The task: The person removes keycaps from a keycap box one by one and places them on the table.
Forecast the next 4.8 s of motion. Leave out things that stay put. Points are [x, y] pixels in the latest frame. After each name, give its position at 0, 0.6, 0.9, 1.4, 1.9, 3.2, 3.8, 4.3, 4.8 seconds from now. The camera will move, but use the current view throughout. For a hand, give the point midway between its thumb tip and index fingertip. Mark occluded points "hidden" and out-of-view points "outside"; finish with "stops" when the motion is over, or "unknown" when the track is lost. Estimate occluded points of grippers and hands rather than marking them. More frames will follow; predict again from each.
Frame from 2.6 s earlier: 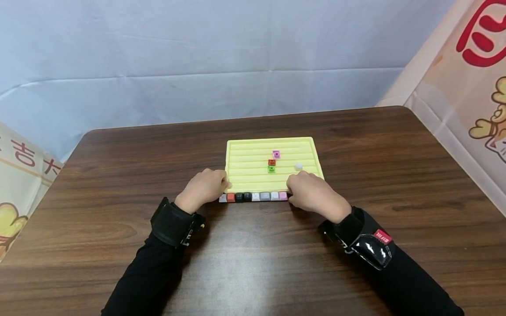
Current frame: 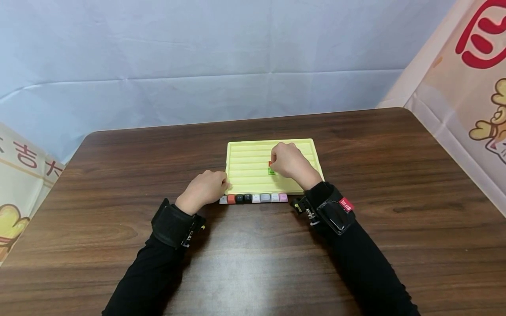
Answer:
green keycap: [271, 171] [271, 172] [271, 172] [271, 172] hidden [285, 175] [291, 179] [296, 183] [300, 186]
right hand: [281, 167] [279, 169] [282, 169] [279, 169] [279, 169] [296, 178] [303, 178] [303, 186] [302, 192]

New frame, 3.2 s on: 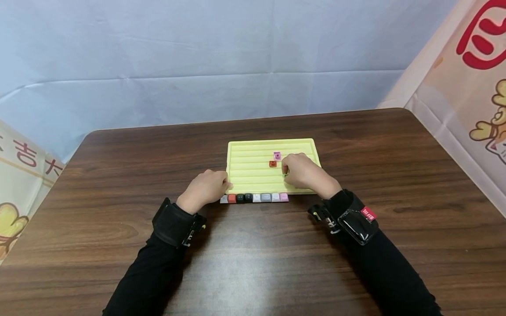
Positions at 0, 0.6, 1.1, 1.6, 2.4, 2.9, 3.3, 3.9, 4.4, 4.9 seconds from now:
green keycap: [286, 175] [292, 178] [297, 183] [301, 186] hidden hidden [301, 200] stops
right hand: [296, 178] [304, 178] [304, 186] [303, 192] [305, 199] [306, 201] [307, 197] [309, 201] stops

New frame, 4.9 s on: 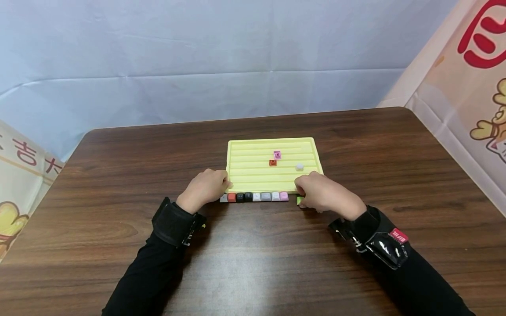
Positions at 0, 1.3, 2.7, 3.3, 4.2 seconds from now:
right hand: [308, 202] [306, 196] [303, 195] [300, 195] [303, 193]

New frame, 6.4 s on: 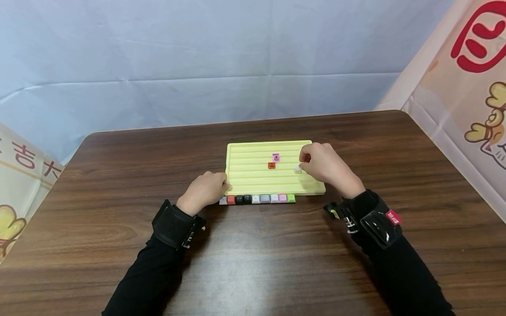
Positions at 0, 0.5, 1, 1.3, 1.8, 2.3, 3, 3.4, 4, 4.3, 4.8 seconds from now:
white keycap: [298, 169] [298, 169] [298, 169] [297, 169] [297, 169] hidden hidden [304, 163] [305, 171] [305, 175] [307, 180]
right hand: [306, 166] [302, 165] [301, 166] [301, 168] [302, 169] [303, 168] [306, 167] [305, 169] [308, 177] [309, 179] [313, 182]

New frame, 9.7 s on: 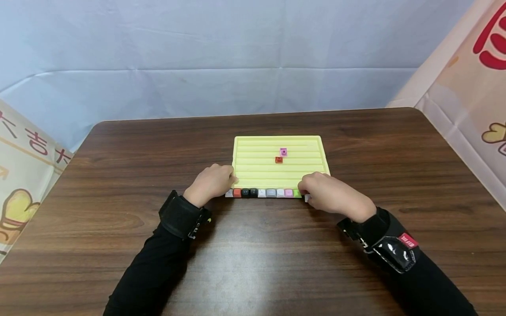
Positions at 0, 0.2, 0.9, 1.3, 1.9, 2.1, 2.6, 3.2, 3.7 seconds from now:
right hand: [313, 198] [313, 199] [314, 198] [316, 199] [319, 196] [319, 195] [319, 195] [319, 193] [318, 184]

